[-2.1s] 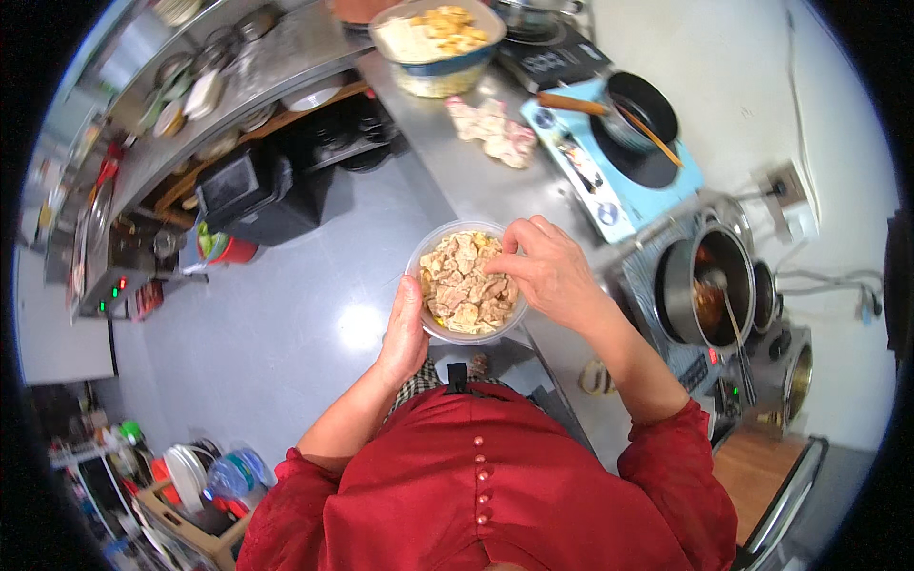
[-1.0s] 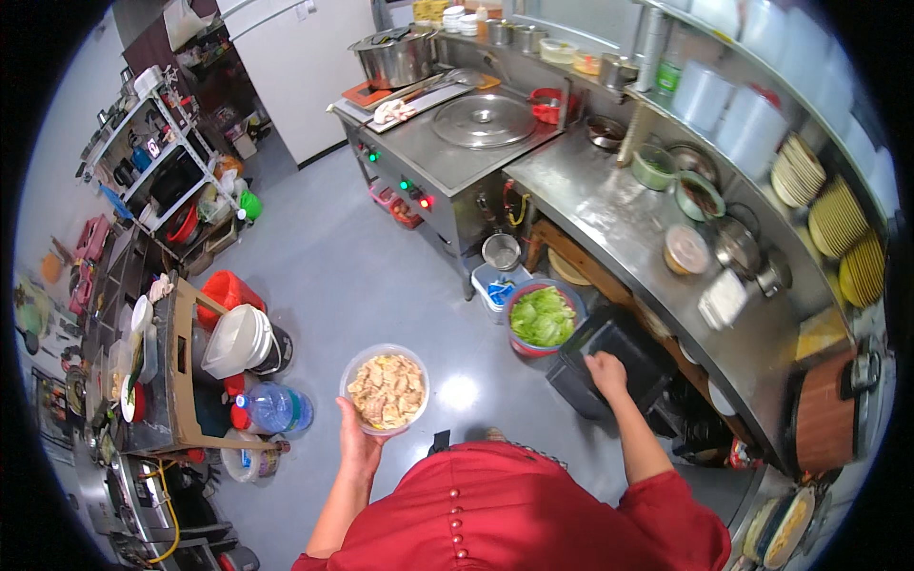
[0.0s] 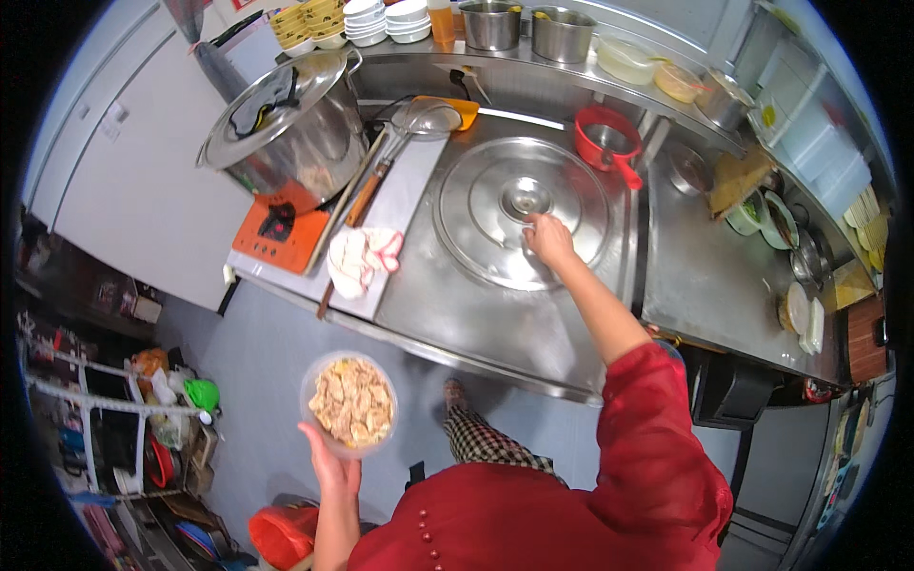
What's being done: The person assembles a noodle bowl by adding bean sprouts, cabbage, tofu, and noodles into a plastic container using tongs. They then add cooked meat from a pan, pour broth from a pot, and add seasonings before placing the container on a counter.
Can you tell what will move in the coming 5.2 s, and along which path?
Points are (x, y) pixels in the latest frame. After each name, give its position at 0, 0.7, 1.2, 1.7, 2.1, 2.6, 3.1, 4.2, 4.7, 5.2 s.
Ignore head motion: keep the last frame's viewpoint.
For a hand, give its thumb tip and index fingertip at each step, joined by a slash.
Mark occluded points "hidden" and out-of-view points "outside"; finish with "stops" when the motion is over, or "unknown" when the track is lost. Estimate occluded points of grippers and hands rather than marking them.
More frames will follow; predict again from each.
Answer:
clear plastic container of noodles and meat: (350, 403) (295, 297) (300, 291) (305, 285) (407, 284) (423, 294) stops
flat round steel boiler lid: (521, 211) (617, 340) (547, 246) (525, 210) stops
grey and yellow cloth: (263, 100) (263, 100) (263, 100) (263, 100) (263, 100) (263, 100) (263, 100) (275, 111) (285, 113) (280, 96)
steel dipper with wooden handle: (606, 140) (606, 140) (606, 140) (606, 140) (606, 140) (606, 140) (606, 140) (611, 144) (613, 153) (466, 87)
left hand: (295, 422)/(326, 396) (250, 292)/(292, 288) unknown
right hand: (524, 231)/(528, 220) (618, 348)/(628, 318) (548, 255)/(556, 226) (526, 223)/(534, 211) (490, 381)/(490, 385) (477, 355)/(480, 362) (474, 353)/(483, 362) (613, 164)/(638, 170) (610, 162)/(620, 176) (497, 138)/(498, 155)

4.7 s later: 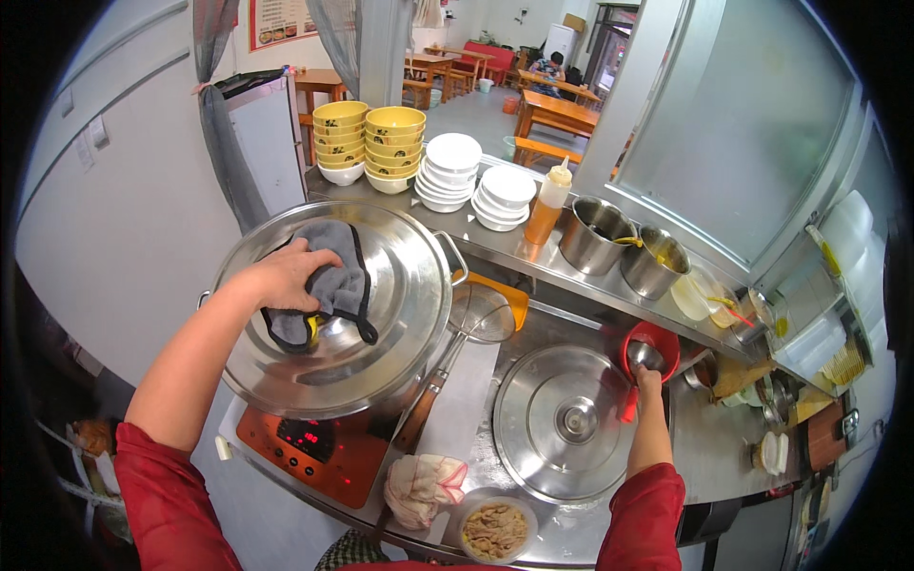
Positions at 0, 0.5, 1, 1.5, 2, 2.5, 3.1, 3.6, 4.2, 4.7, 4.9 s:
large steel stockpot lid: (334, 305) (332, 296) (291, 223) (286, 242) (332, 307) (329, 299) (328, 295) (329, 293) (329, 293) stops
grey and yellow cloth: (323, 283) (314, 268) (279, 210) (271, 228) (326, 280) (322, 277) (321, 270) (322, 268) (322, 269) stops
steel dipper with wooden handle: (644, 357) (604, 364) (351, 301) (355, 300) (541, 516) (544, 543) (544, 542) (544, 546) (541, 552) (543, 548) (546, 546)
left hand: (315, 313)/(338, 266) (319, 274)/(340, 238) (281, 208)/(299, 184) (267, 212)/(295, 177) (318, 270)/(342, 248) (313, 273)/(345, 248) (313, 273)/(345, 246) (313, 272)/(345, 244) (313, 271)/(344, 244) (311, 273)/(343, 247) (308, 280)/(340, 255)
right hand: (638, 362)/(640, 372) (614, 417)/(606, 426) (395, 324)/(390, 310) (411, 326)/(420, 351) (559, 565)/(553, 556) outside outside outside outside outside outside

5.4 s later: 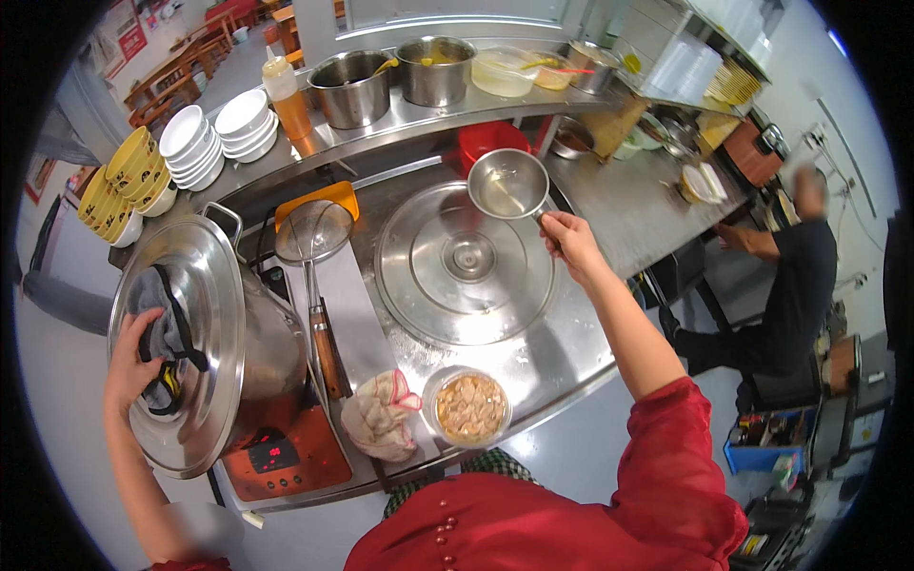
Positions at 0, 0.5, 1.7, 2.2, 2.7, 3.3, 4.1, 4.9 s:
clear plastic container of noodles and meat: (468, 407) (468, 407) (468, 407) (470, 409) (497, 412) (700, 424) (806, 354) (823, 308)
grey and yellow cloth: (164, 337) (141, 330) (157, 341) (157, 341) (157, 341) (157, 341) hidden hidden
steel dipper with wooden handle: (508, 186) (430, 188) (498, 146) (496, 149) (496, 149) (496, 149) hidden hidden
left hand: (155, 364)/(156, 315) (138, 353)/(137, 308) (122, 404)/(115, 379) (413, 403)/(417, 396) (437, 392)/(448, 383) (667, 407)/(662, 395) (792, 335)/(785, 343) (812, 297)/(807, 299)
right hand: (542, 217)/(536, 221) (490, 204)/(487, 214) (510, 149)/(509, 162) (506, 401)/(496, 383) (512, 429)/(506, 400) (686, 451)/(677, 440) (689, 502)/(685, 506) (817, 328)/(817, 326)

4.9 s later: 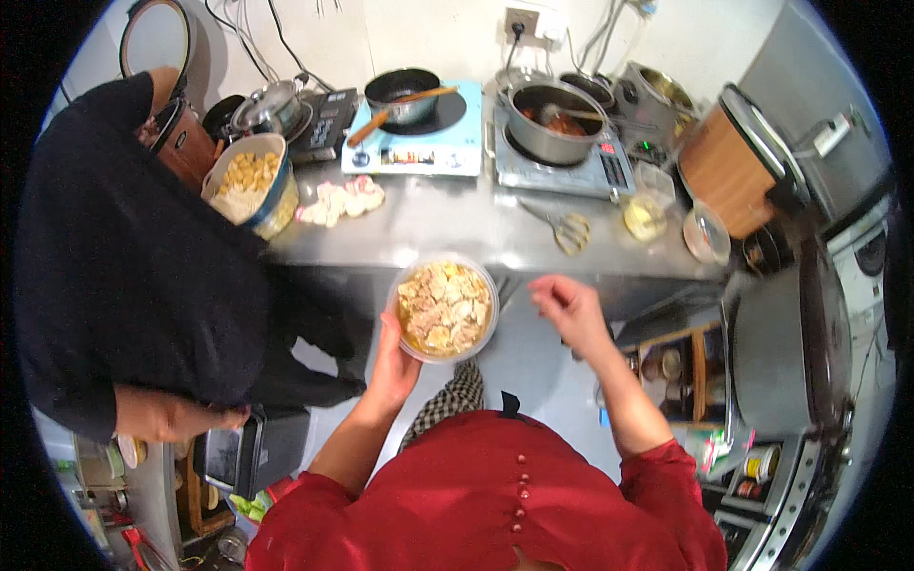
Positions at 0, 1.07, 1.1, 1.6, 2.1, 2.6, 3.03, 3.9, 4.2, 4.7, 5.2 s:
clear plastic container of noodles and meat: (444, 307) hidden hidden (498, 142) (508, 128) (510, 116) (507, 120) (564, 164) (589, 167) (617, 167) (623, 163)
steel ladle with black handle: (571, 113) (580, 110) (583, 108) (589, 101) (589, 109) (586, 111) (591, 127) (598, 117) stops
right hand: (535, 298)/(532, 290) (633, 142)/(629, 127) (632, 141)/(630, 127) (622, 137)/(618, 140) (625, 133)/(615, 138) (624, 145)/(622, 136) (624, 153)/(621, 143) (667, 222)/(672, 230) (657, 228)/(654, 231) (666, 227)/(664, 224) (656, 241)/(654, 239)

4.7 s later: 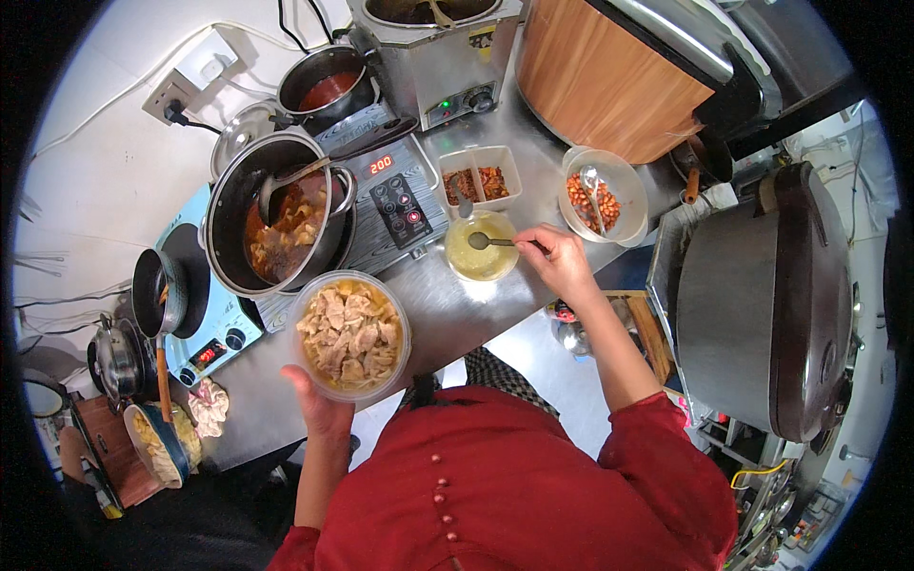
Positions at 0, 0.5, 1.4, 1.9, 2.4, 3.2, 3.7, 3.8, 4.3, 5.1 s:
clear plastic container of noodles and meat: (350, 335) (355, 325) (417, 292) (408, 298) (406, 292) (442, 256) (418, 273) (416, 275) (423, 267) (439, 251)
small metal condiment spoon: (461, 198) (461, 198) (461, 198) (474, 187) (484, 177) (472, 209) (506, 167) (506, 164) (513, 184) (477, 181)
left hand: (276, 368)/(318, 319) (281, 355)/(324, 309) (348, 310)/(386, 268) (339, 325)/(374, 285) (338, 320)/(373, 280) (372, 274)/(403, 242) (352, 294)/(387, 260) (348, 297)/(385, 264) unknown
right hand: (521, 246)/(518, 239) (520, 253)/(516, 251) (560, 252)/(555, 244) (475, 203)/(471, 186) (492, 164)/(494, 169) (516, 188)/(506, 190) (538, 171)/(534, 162) (530, 168)/(527, 162) (532, 163)/(535, 169) (536, 230)/(531, 213)

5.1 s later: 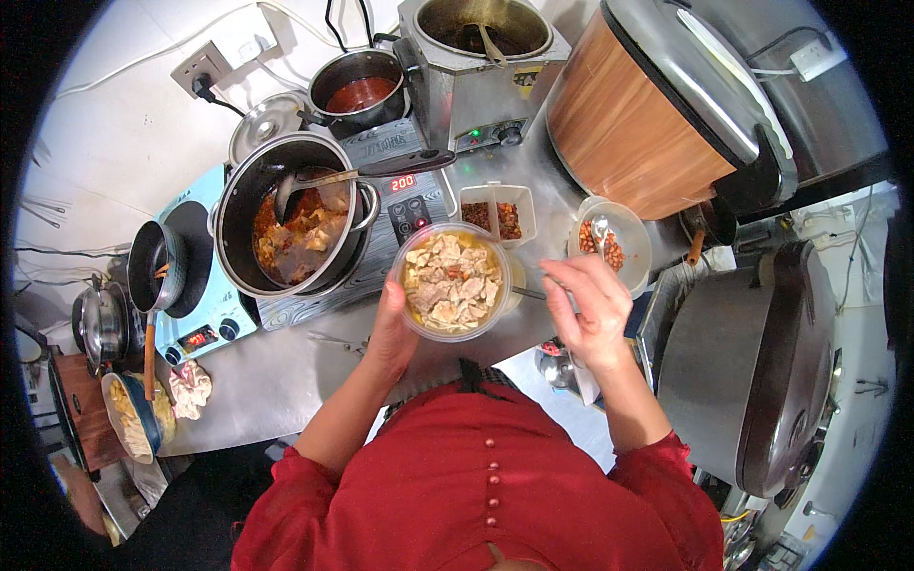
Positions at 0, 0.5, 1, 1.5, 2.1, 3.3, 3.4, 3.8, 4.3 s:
clear plastic container of noodles and meat: (453, 281) (434, 291) (349, 225) (365, 130) (373, 113) (353, 128) (334, 145) (243, 270) (236, 412)
long all-steel ladle: (490, 44) (490, 44) (496, 7) (521, 18) (498, 0) outside (528, 1) (515, 44) (515, 44)
left hand: (390, 283)/(433, 244) (352, 305)/(395, 264) (253, 272)/(303, 213) (275, 153)/(326, 124) (289, 131)/(336, 105) (254, 157)/(320, 120) (237, 179)/(302, 132) (181, 341)/(210, 277) (215, 473)/(216, 419)
right hand: (551, 278)/(549, 262) (537, 183)/(549, 128) (505, 30)/(507, 24) outside/(544, 4) outside outside (582, 10)/(562, 5) (534, 112)/(540, 109) (487, 144)/(505, 156)

